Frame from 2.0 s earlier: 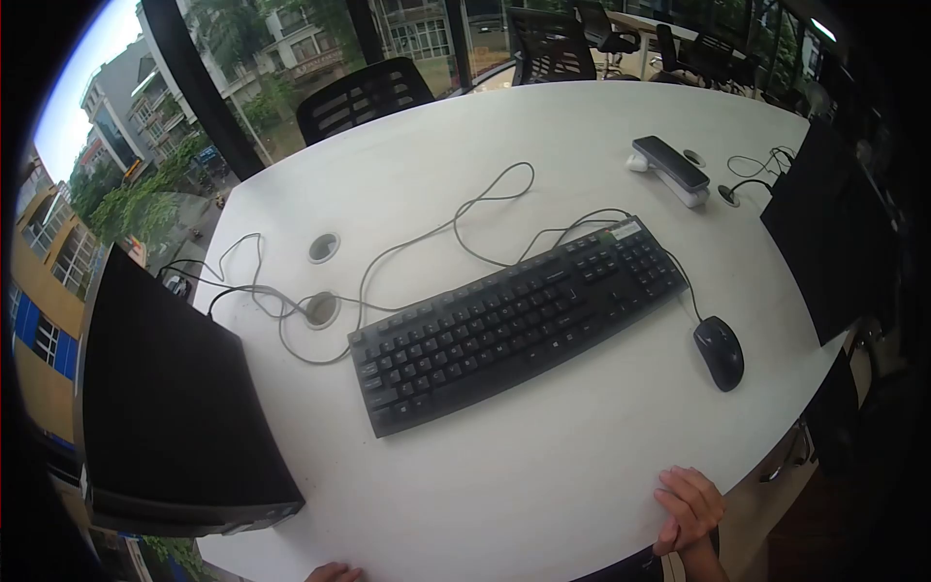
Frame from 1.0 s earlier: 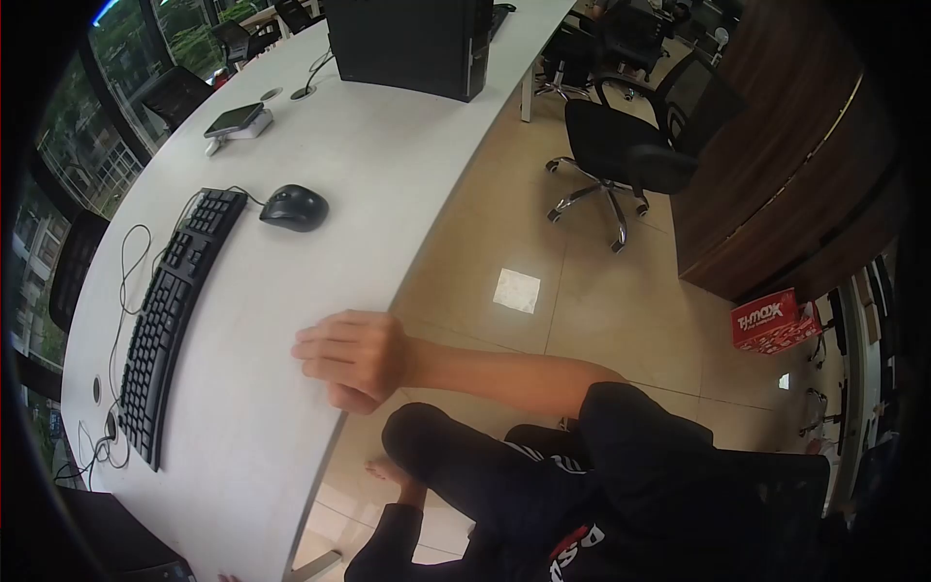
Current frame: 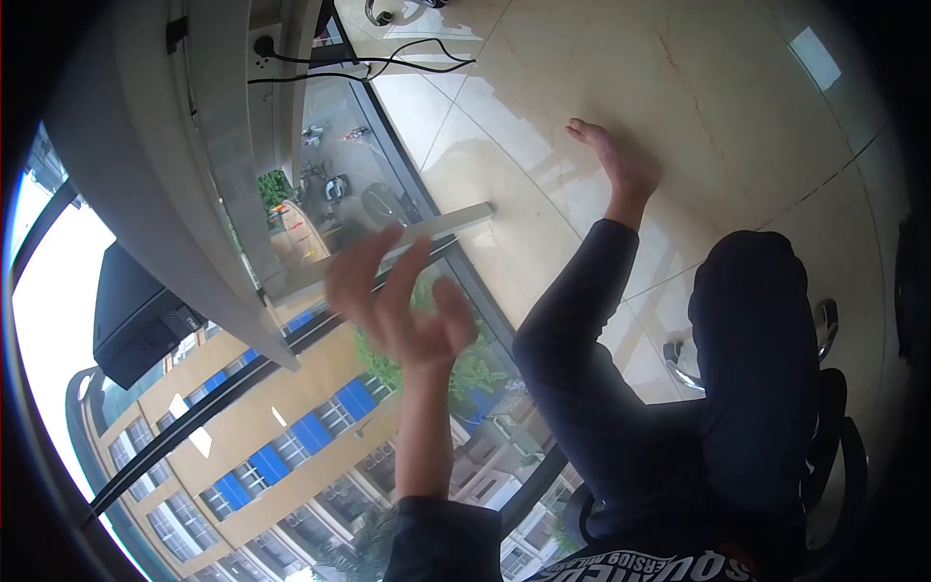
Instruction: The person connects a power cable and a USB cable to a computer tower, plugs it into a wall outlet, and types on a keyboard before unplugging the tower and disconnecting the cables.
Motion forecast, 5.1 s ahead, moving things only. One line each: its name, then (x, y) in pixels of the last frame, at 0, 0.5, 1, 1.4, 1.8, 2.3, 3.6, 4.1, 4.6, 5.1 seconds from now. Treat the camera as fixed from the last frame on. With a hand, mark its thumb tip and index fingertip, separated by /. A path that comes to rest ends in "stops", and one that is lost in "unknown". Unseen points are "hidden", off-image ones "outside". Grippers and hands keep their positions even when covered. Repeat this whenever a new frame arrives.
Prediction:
black power cable: (386, 61) (386, 61) (389, 60) (382, 64) (385, 65) (382, 65) (424, 313) (489, 224) (272, 208) (131, 215)
left hand: (413, 265)/(390, 229) (260, 69)/(276, 70) (272, 62)/(283, 56) (268, 65)/(279, 61) (264, 66)/(277, 62) (269, 68)/(280, 62) (631, 242)/(621, 228) (625, 126)/(609, 130) (600, 86)/(583, 91) (553, 85)/(537, 71)
right hand: (501, 110)/(482, 80) outside unknown

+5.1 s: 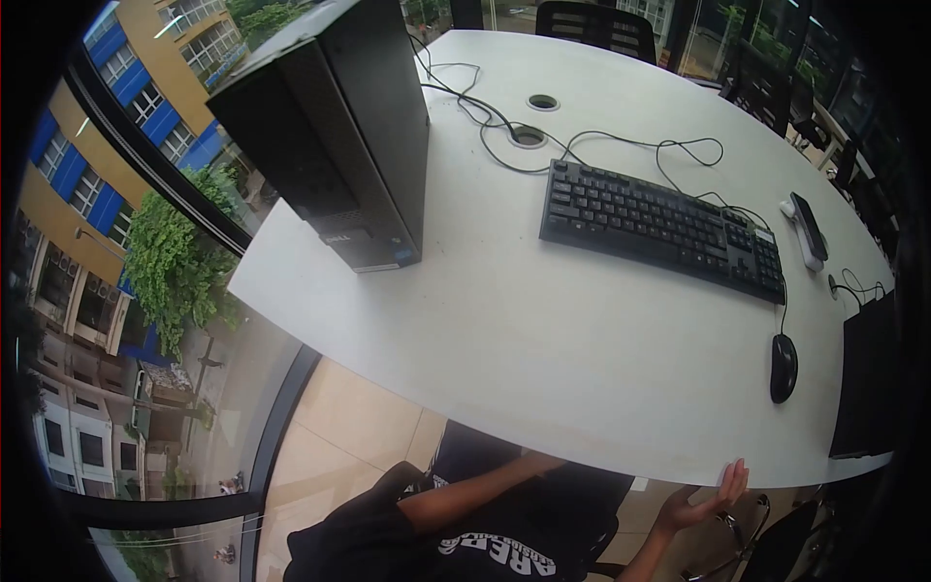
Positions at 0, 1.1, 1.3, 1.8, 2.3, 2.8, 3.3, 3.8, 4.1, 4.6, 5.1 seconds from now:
black computer tower: (337, 134) (350, 111) (349, 110) (358, 114) (355, 122) (362, 125) (376, 128) (381, 123) (379, 121) (396, 117) (408, 112)
left hand: (573, 431)/(570, 412) (392, 165)/(279, 157) (388, 169)/(279, 159) (367, 194)/(273, 165) (369, 194)/(273, 169) (350, 203)/(258, 167) (286, 229)/(251, 160) (329, 213)/(264, 210) (358, 203)/(256, 205) (340, 167)/(288, 131) (318, 127)/(258, 102)
right hand: (704, 472)/(735, 466) (665, 434)/(669, 413) (561, 348)/(571, 304) (543, 263)/(565, 218) (504, 107)/(513, 116) (472, 76)/(468, 88) (521, 140)/(517, 149) (494, 147)/(530, 100) (497, 153)/(518, 111) (510, 226)/(553, 148) (510, 262)/(570, 175)

